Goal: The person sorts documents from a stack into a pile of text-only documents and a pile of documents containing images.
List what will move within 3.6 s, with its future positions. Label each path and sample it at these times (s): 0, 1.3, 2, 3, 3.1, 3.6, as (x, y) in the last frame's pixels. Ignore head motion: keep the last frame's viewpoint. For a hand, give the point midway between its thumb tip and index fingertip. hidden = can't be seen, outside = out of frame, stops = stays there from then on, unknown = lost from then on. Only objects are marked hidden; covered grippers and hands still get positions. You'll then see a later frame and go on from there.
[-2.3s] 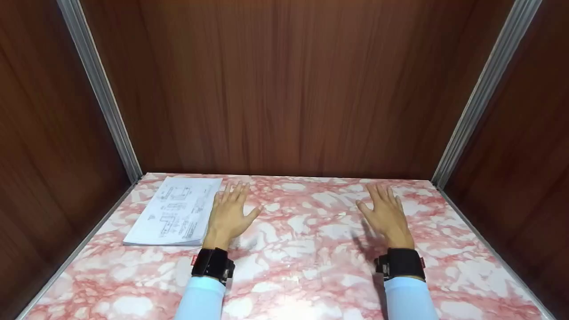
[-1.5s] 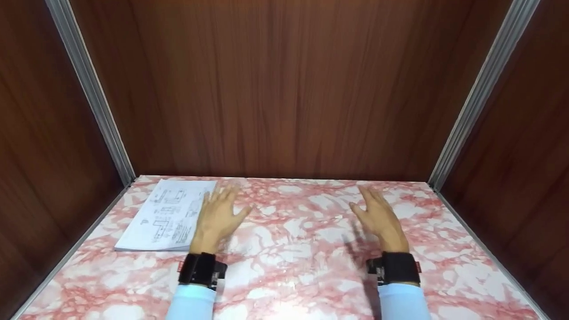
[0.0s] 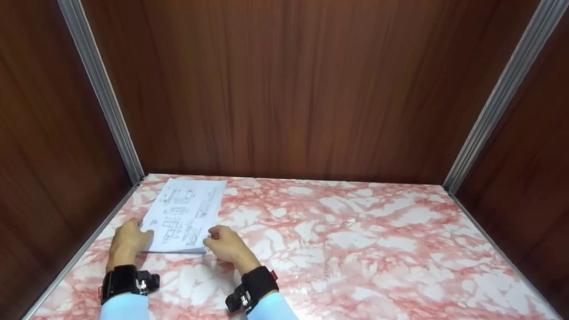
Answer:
technical drawing sheets: (184, 214) (202, 215) (203, 216) (215, 200) (217, 196) (229, 190)
right hand: (212, 232) (225, 233) (235, 227) (251, 217) (253, 214) (264, 209)

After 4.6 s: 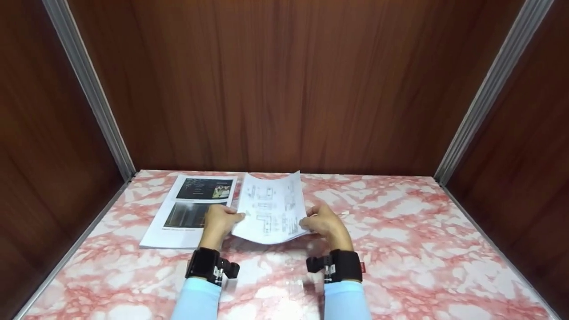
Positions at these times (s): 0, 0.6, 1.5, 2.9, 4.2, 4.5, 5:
left hand: (245, 212) (244, 215) (244, 223) (245, 209) (167, 188) (159, 203) (159, 213)
right hand: (308, 219) (311, 223) (314, 225) (321, 221) (239, 198) (228, 212) (226, 219)

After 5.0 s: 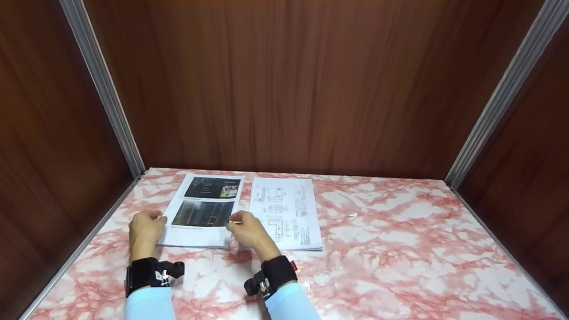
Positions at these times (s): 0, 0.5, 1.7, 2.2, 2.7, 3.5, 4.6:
sheet with two dark photos: (204, 208) (204, 209) (213, 213) (221, 214) (228, 208) (312, 189) (370, 208)
left hand: (167, 211) (170, 213) (183, 219) (193, 224) (198, 218) (282, 197) (339, 223)
right hand: (233, 219) (233, 221) (250, 224) (259, 221) (267, 216) (355, 205) (412, 218)

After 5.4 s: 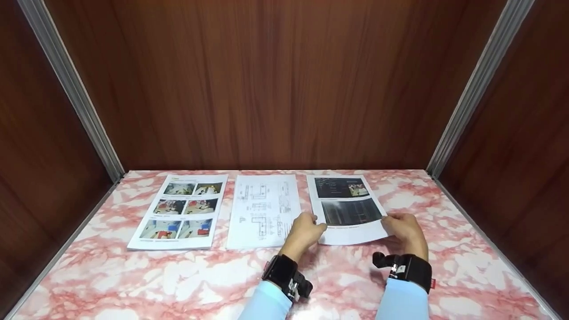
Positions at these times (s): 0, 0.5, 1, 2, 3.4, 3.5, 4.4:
left hand: (325, 218) (324, 220) (325, 220) (323, 207) (217, 175) (198, 176) (152, 214)
right hand: (388, 214) (387, 219) (389, 218) (400, 205) (294, 173) (275, 181) (214, 225)

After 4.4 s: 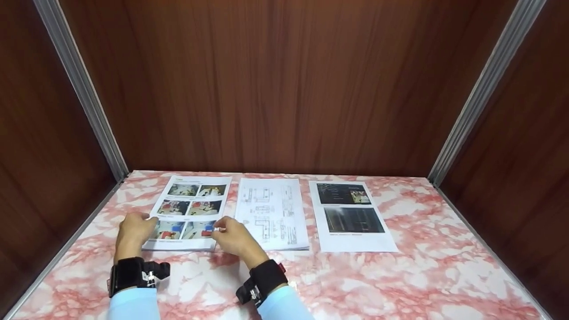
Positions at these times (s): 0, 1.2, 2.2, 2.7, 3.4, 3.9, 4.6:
sheet with six color photos: (188, 212) (192, 212) (196, 218) (199, 217) (208, 204) (219, 197) (298, 181)
left hand: (157, 214) (156, 215) (164, 227) (165, 226) (174, 213) (189, 205) (270, 189)
right hand: (218, 227) (224, 225) (232, 226) (237, 224) (246, 215) (260, 207) (339, 195)

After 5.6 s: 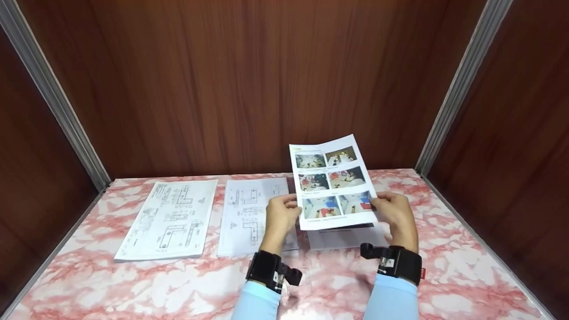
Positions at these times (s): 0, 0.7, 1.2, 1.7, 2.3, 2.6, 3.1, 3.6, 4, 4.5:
sheet with six color photos: (330, 183) (336, 195) (338, 204) (337, 208) stops
left hand: (302, 199) (311, 209) (315, 217) (315, 220) (313, 221) (313, 221) (312, 220) (312, 220) (313, 220) (312, 210)
right hand: (375, 194) (380, 201) (380, 206) (379, 209) (378, 212) (383, 215) (380, 214) (380, 213) (380, 214) (387, 207)

